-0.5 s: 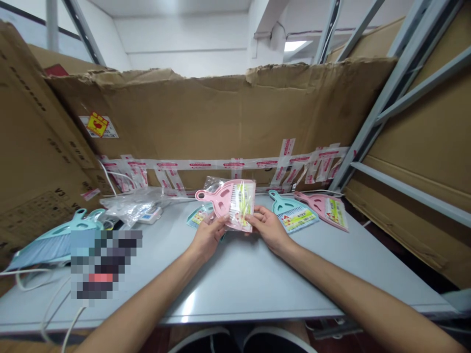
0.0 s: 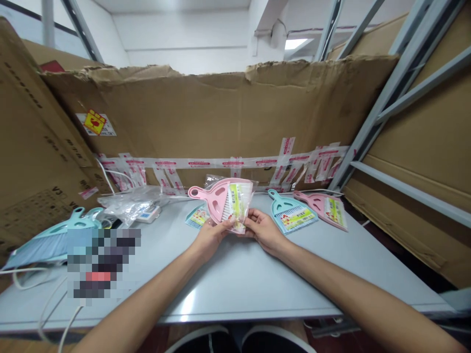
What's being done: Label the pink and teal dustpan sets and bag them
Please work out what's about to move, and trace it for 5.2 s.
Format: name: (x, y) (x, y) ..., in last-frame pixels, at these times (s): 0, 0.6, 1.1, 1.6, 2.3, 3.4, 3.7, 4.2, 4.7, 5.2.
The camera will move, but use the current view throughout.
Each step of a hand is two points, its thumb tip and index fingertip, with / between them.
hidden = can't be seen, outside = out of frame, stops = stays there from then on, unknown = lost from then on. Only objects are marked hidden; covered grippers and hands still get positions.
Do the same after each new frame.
pink dustpan and brush set: (226, 203) (225, 207) (229, 208) (228, 207) (228, 212) (234, 216) (229, 209) (228, 215) stops
clear plastic bag: (227, 200) (229, 203) (235, 205) (235, 204) (236, 210) (243, 214) (238, 207) (235, 213) stops
left hand: (235, 218)/(234, 208) (234, 221)/(234, 207) (219, 209)/(217, 207) (222, 212)/(217, 208) (216, 210)/(219, 210) (223, 212)/(226, 213) (217, 209)/(220, 209) (223, 213)/(224, 213) stops
right hand: (241, 217)/(242, 216) (245, 216)/(247, 215) (250, 214)/(250, 212) (249, 218)/(251, 212) (250, 220)/(244, 207) (244, 230)/(241, 205) (256, 205)/(257, 199) (251, 213)/(251, 211) (249, 216)/(252, 212) (249, 217)/(249, 214)

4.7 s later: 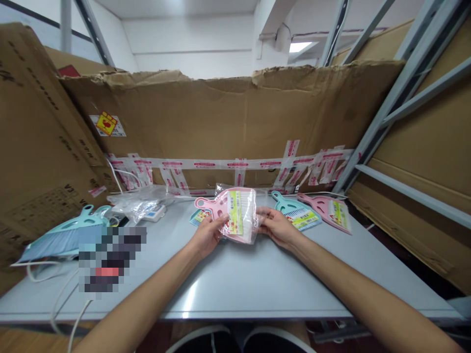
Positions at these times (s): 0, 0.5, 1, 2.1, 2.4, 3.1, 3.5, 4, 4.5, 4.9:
pink dustpan and brush set: (232, 214) (233, 215) (208, 202) (187, 225) (189, 224) (186, 221) stops
teal dustpan and brush set: (207, 219) (207, 219) (207, 219) (249, 230) (249, 229) (243, 232) (239, 232) (237, 229) (251, 223) (254, 218)
clear plastic bag: (236, 213) (237, 214) (216, 202) (194, 229) stops
clear plastic bag: hidden hidden hidden hidden hidden (143, 201) (149, 198) (197, 210) (218, 231) (204, 214)
left hand: (229, 215)/(229, 214) (227, 214)/(229, 216) (199, 199)/(200, 198) (192, 211)/(189, 209) (188, 204)/(184, 200) (158, 187)/(172, 193) (170, 192)/(176, 193) (212, 225)/(213, 219) (205, 220)/(210, 200) (199, 206)/(202, 198)
right hand: (253, 217)/(255, 213) (253, 218)/(252, 215) (244, 225)/(241, 220) (267, 211)/(264, 211) (264, 211)/(263, 207) (256, 215)/(261, 210) (257, 219)/(259, 215) (259, 219)/(258, 211) (266, 208)/(268, 202) (270, 204)/(273, 199)

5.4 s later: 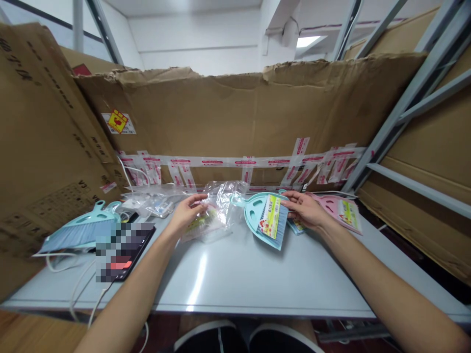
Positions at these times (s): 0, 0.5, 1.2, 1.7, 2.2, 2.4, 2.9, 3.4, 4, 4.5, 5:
teal dustpan and brush set: (265, 218) (254, 228) (247, 211) (250, 208) (251, 209) (252, 210) (251, 206) (252, 203) (245, 208) (248, 206) (252, 204)
clear plastic bag: (219, 207) (221, 223) (223, 211) (225, 210) (227, 208) (230, 211) (233, 206) (238, 199) (235, 201) (241, 202) (245, 201)
left hand: (210, 205)/(208, 197) (225, 217)/(228, 207) (223, 209)/(222, 198) (225, 208)/(223, 196) (229, 211)/(225, 197) (230, 216)/(226, 196) (213, 198)/(208, 185) (223, 205)/(233, 201) (228, 204)/(232, 203) (229, 203)/(236, 201) (239, 209)/(247, 210)
right hand: (280, 202)/(281, 197) (270, 209)/(270, 204) (263, 219)/(257, 205) (264, 214)/(256, 204) (260, 223)/(258, 199) (262, 224)/(258, 200) (260, 220)/(259, 197) (258, 217)/(260, 193) (250, 221)/(252, 199) (252, 217)/(256, 196) (254, 215)/(260, 194)

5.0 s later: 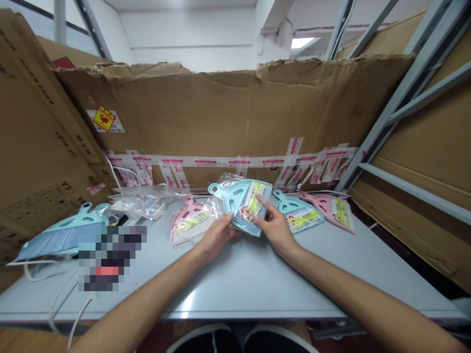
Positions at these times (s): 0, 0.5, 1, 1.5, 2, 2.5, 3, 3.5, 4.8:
teal dustpan and brush set: (245, 205) (240, 209) (238, 211) (239, 218) (240, 215) (237, 212) (233, 207) (233, 207) (237, 208)
clear plastic bag: (238, 202) (240, 210) (238, 211) (239, 218) (240, 215) (239, 213) (239, 208) (239, 208) (244, 210)
left hand: (232, 211)/(241, 211) (236, 214)/(235, 209) (212, 201)/(215, 202) unknown
right hand: (248, 216)/(254, 195) (241, 222)/(247, 200) (243, 222)/(247, 201) (242, 228)/(243, 202) (255, 210)/(255, 193) (276, 195)/(263, 197) (263, 201)/(263, 208) (269, 197)/(262, 201) (258, 206)/(259, 213)

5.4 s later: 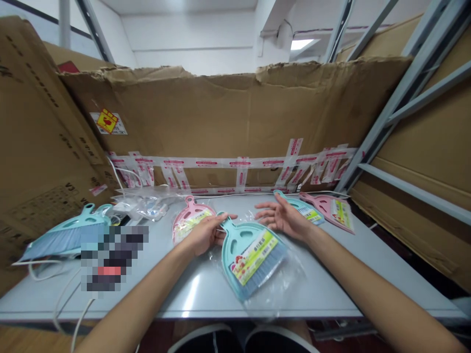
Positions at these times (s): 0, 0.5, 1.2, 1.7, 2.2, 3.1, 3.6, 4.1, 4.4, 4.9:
pink dustpan and brush set: (192, 220) (192, 220) (197, 217) (198, 216) (198, 217) (181, 222) stops
teal dustpan and brush set: (252, 255) (252, 243) (251, 214) (244, 216) (242, 215) (230, 222) (235, 217) (222, 220) (226, 219) (226, 219)
clear plastic bag: (192, 225) (192, 225) (202, 222) (202, 222) (203, 223) (177, 224) stops
clear plastic bag: (260, 267) (258, 258) (252, 222) (244, 223) (243, 222) (230, 230) (235, 225) (222, 228) stops
clear plastic bag: hidden hidden hidden hidden (151, 206) (151, 205) (150, 204) (151, 203) (152, 204) (180, 205)
left hand: (228, 213)/(235, 216) (216, 207)/(219, 207) (202, 218)/(207, 216) (206, 222)/(209, 213) (213, 227)/(209, 213) (182, 214)/(187, 207) (181, 214)/(186, 211) (187, 206)/(185, 205) (186, 194)/(186, 205) (201, 201)/(202, 201)
right hand: (272, 195)/(257, 208) (255, 229)/(250, 218) (261, 212)/(262, 199) (251, 235)/(249, 217) (254, 223)/(249, 214) (245, 236)/(239, 222) (243, 232)/(241, 217) (238, 236)/(232, 221) (249, 225)/(243, 213) (297, 195)/(294, 194)

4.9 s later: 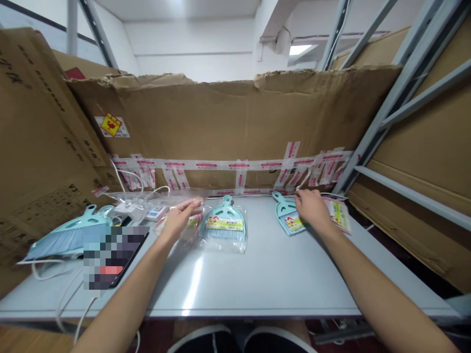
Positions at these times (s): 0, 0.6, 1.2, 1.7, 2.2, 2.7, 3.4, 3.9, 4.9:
teal dustpan and brush set: (293, 215) (280, 216) (278, 217) (278, 217) (283, 235) (269, 254) (266, 251) (267, 261) (267, 266)
clear plastic bag: (180, 206) (211, 201) (179, 178) (215, 199) (219, 205) (224, 212) (220, 221) (231, 226) (223, 253)
left hand: (200, 202)/(201, 203) (210, 209)/(207, 213) (186, 204)/(195, 200) (214, 219)/(217, 214) (210, 217)/(216, 214) (213, 220)/(228, 211) (218, 213)/(215, 200) (225, 219)/(224, 205) (237, 238)/(234, 224)
right hand: (295, 196)/(292, 196) (286, 203)/(284, 204) (281, 208)/(284, 212) (280, 204)/(280, 208) (273, 211)/(271, 214) (259, 226)/(264, 225) (258, 225)/(260, 215) (255, 233)/(255, 218) (256, 238)/(251, 205)

